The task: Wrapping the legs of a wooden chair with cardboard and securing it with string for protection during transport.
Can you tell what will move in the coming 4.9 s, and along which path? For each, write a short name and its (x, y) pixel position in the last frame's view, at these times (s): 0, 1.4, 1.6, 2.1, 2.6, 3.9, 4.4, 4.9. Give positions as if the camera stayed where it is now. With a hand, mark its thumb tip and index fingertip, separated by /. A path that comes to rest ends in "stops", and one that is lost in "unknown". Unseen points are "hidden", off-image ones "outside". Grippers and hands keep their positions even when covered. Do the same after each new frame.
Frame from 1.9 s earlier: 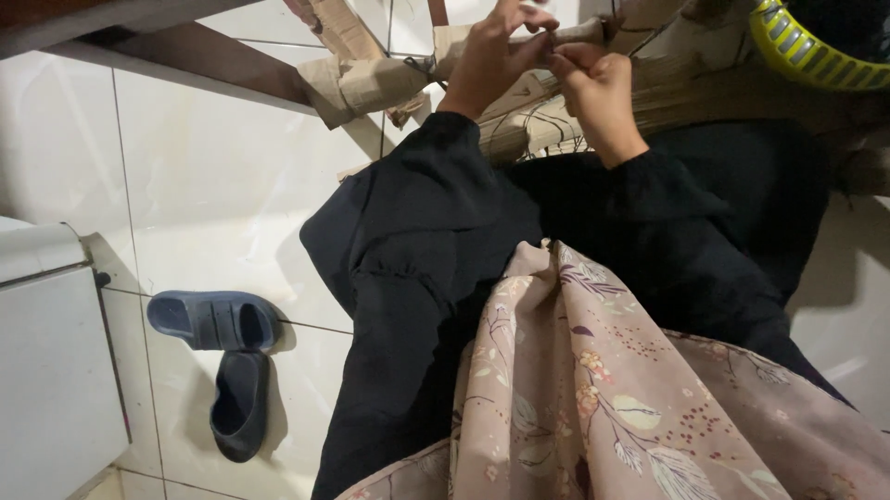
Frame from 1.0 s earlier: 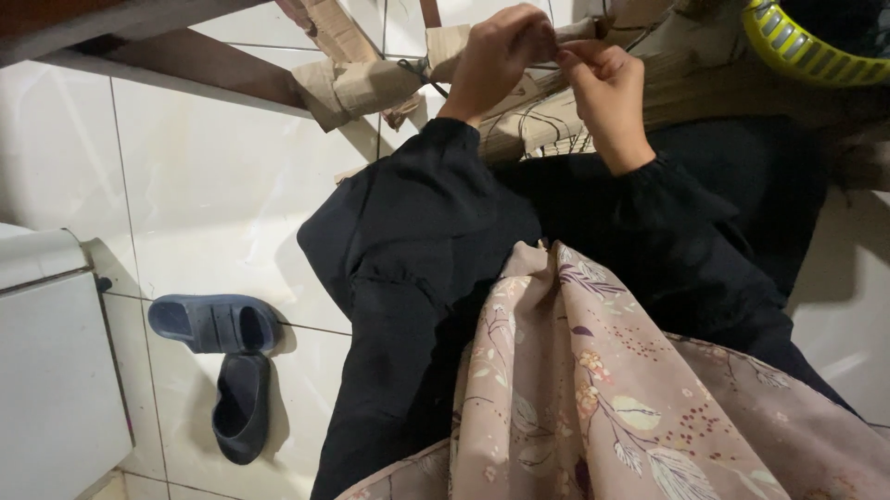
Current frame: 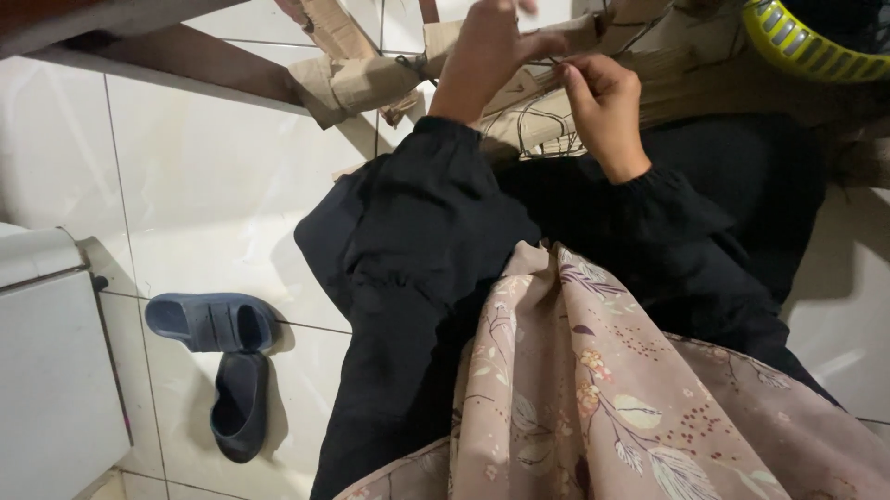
black string: (556, 61) (537, 68) (536, 65) (556, 62) (535, 43) (532, 37) (530, 42) (543, 74)
right hand: (565, 66)/(559, 72) (555, 132)/(547, 113) (560, 130)/(550, 120) (575, 83)/(563, 78) (543, 64)/(555, 22) (540, 44)/(540, 42) (545, 59)/(538, 63) (551, 113)/(552, 105)

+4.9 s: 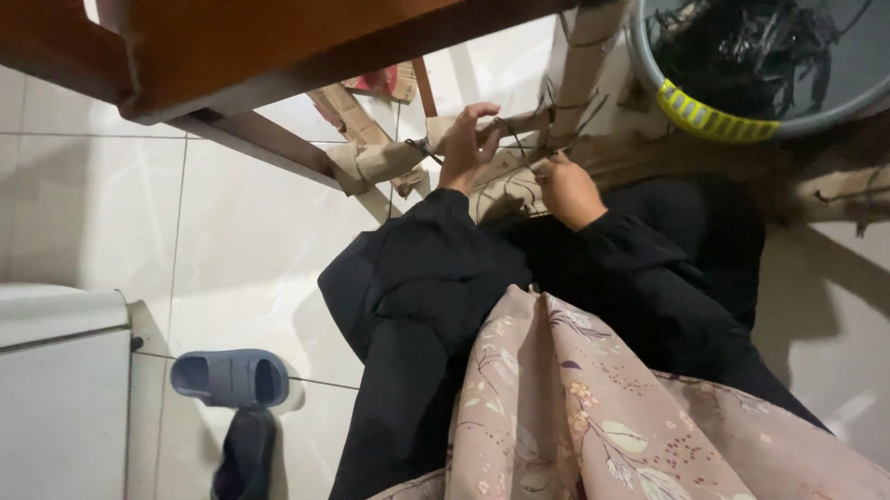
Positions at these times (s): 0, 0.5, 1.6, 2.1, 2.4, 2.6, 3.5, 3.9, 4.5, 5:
gray basin with yellow handle: (765, 49) (795, 63) (764, 28) (758, 35) (757, 45) (765, 46) (696, 107) (696, 107) (696, 107) hidden
black string: (520, 142) (527, 123) hidden hidden hidden hidden hidden hidden hidden hidden
bunch of black strings: hidden hidden (665, 107) (702, 78) (637, 106) (580, 145) (482, 186) (437, 188) (463, 203) (483, 220)
left hand: (500, 130)/(495, 110) (583, 188)/(597, 195) (666, 126)/(684, 99) (717, 59)/(723, 64) (666, 82)/(663, 110) (604, 129)/(598, 161) (464, 217)/(470, 199) (406, 223)/(421, 216) (426, 205)/(435, 193) (467, 265)/(456, 224)
right hand: (533, 176)/(534, 170) (679, 124)/(697, 102) (666, 155)/(663, 156) (661, 135)/(663, 135) (669, 118)/(683, 103) (652, 122)/(657, 107) (464, 190)/(465, 193) (410, 181)/(421, 185) (403, 166)/(402, 152) (424, 140)/(412, 137)

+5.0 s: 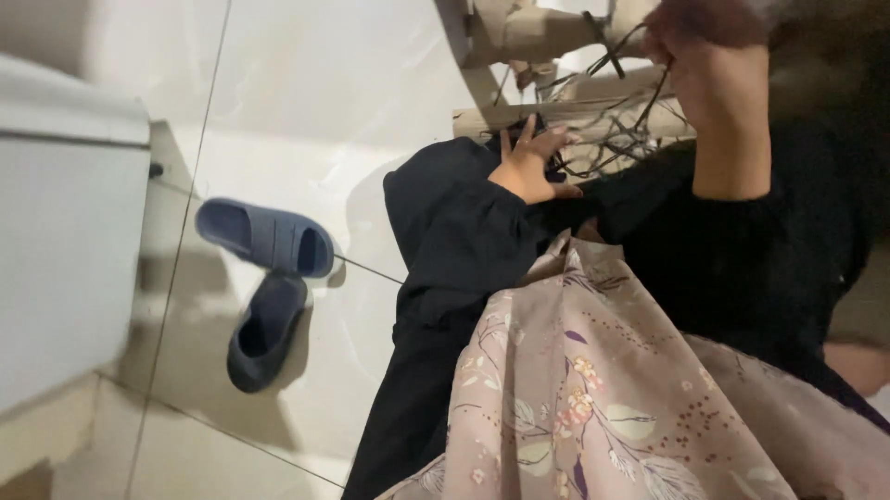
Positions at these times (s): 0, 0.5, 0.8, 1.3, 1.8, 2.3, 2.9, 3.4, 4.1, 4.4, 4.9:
bunch of black strings: (591, 146) (549, 140) stops
black string: (626, 49) (558, 0) (509, 35) (497, 44) (498, 57) (499, 47) (487, 46) (489, 43) (498, 21) (499, 27) (492, 16)
left hand: (581, 193)/(578, 141) (553, 92)/(565, 89) (492, 64)/(506, 67) (491, 50)/(493, 57) (494, 71)/(493, 74) (505, 58)/(514, 69) (484, 81)/(498, 97) (498, 67)/(507, 71) (489, 26)/(491, 25) (495, 31)/(502, 26) (492, 29)/(496, 35)
right hand: (661, 19)/(663, 9) (552, 37)/(562, 16) outside (488, 24)/(492, 4) (487, 10)/(511, 38) (500, 27)/(502, 18) (500, 42)/outside (486, 45)/(488, 39) (503, 32)/outside (499, 31)/(505, 37) (498, 9)/outside

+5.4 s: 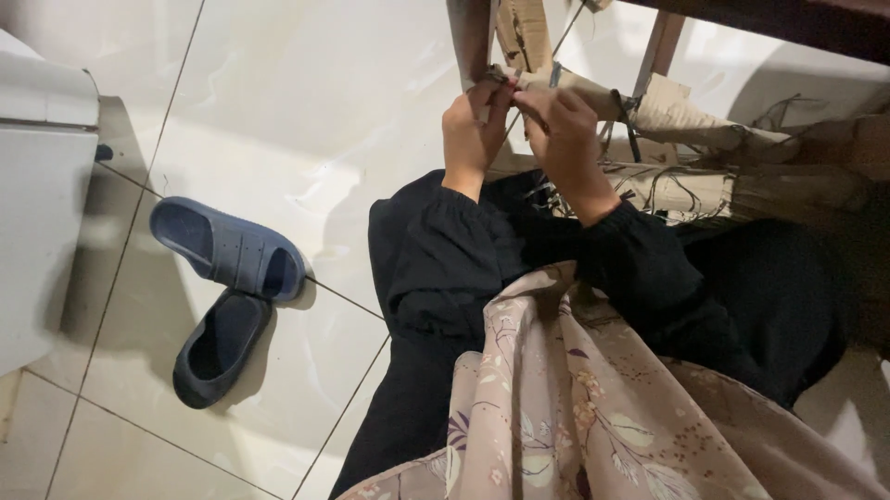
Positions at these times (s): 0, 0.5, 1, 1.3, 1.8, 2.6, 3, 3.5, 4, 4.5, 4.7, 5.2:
black string: (510, 83) (511, 86) (517, 91) (516, 94) (516, 91) (516, 99) (508, 105) (519, 111) (541, 90) (539, 92) (528, 81) (522, 82)
left hand: (510, 91)/(505, 94) (505, 98)/(506, 90) (506, 117)/(505, 106) (511, 114)/(502, 108) (507, 110)/(494, 100) (511, 105)/(512, 107) (493, 101)/(495, 108) (510, 91)/(511, 105) (530, 80)/(533, 81) (529, 95)/(536, 87) (521, 92)/(527, 83) (510, 94)/(514, 85)
right hand: (518, 106)/(519, 93) (515, 103)/(514, 99) (511, 102)/(511, 99) (518, 96)/(521, 89) (512, 110)/(512, 98) (515, 116)/(515, 108) (514, 118)/(514, 111) (511, 122)/(510, 118) (534, 144)/(530, 139) (546, 71)/(553, 81) (542, 85)/(573, 50) (521, 96)/(529, 89)

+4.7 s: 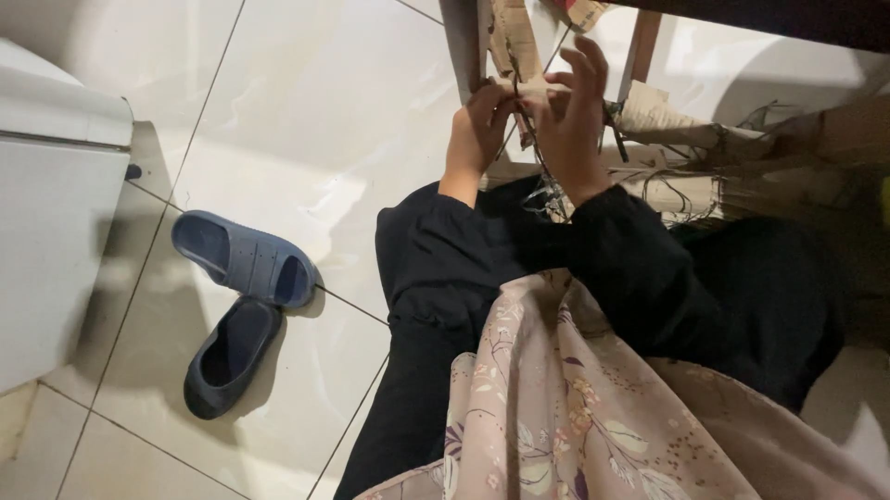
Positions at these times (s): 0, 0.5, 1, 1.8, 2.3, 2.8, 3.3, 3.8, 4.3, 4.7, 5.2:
wooden chair: (661, 62) (661, 62) (661, 62) (661, 62) (661, 62) (661, 62) (661, 62) (661, 62) (661, 62) (709, 15) outside
left hand: (512, 102)/(516, 94) (502, 104)/(505, 96) (506, 106)/(504, 72) (506, 106)/(492, 75) (504, 105)/(491, 79) (509, 112)/(507, 102) (506, 113)/(484, 108) (483, 121)/(469, 122) (477, 107)/(449, 83) (479, 94)/(463, 80) (485, 95)/(468, 88)
right hand: (530, 93)/(553, 59) (511, 104)/(517, 97) (509, 109)/(512, 102) (507, 105)/(516, 98) (510, 105)/(516, 100) (513, 102)/(514, 117) (510, 104)/(509, 108) (532, 100)/(537, 103) (613, 136)/(624, 132) (606, 141)/(639, 97) (603, 137)/(629, 101)

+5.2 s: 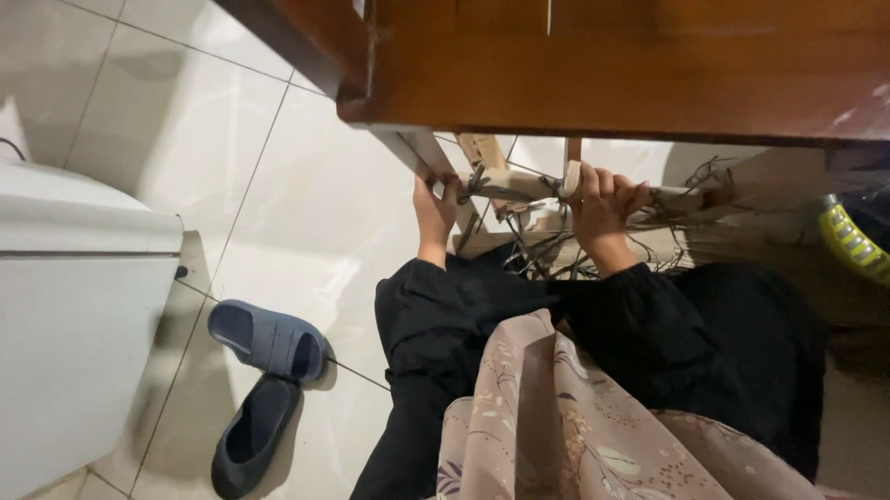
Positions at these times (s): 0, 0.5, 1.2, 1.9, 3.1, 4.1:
wooden chair: (584, 69) (558, 95) (476, 81) (542, 55) (666, 109) (666, 109)
folded brown cardboard strip: (484, 156) (484, 156) (484, 156) (484, 156) (484, 156) (467, 184)
left hand: (456, 176)/(441, 172) (452, 185)/(438, 181) (462, 194)/(446, 191) (542, 173)/(506, 156) (517, 224)/(516, 208) (478, 222)/(450, 199)
right hand: (571, 197)/(585, 166) (569, 204)/(579, 173) (580, 155)/(578, 124) (537, 204)/(550, 175) (532, 208)/(527, 198) (467, 202)/(447, 180)

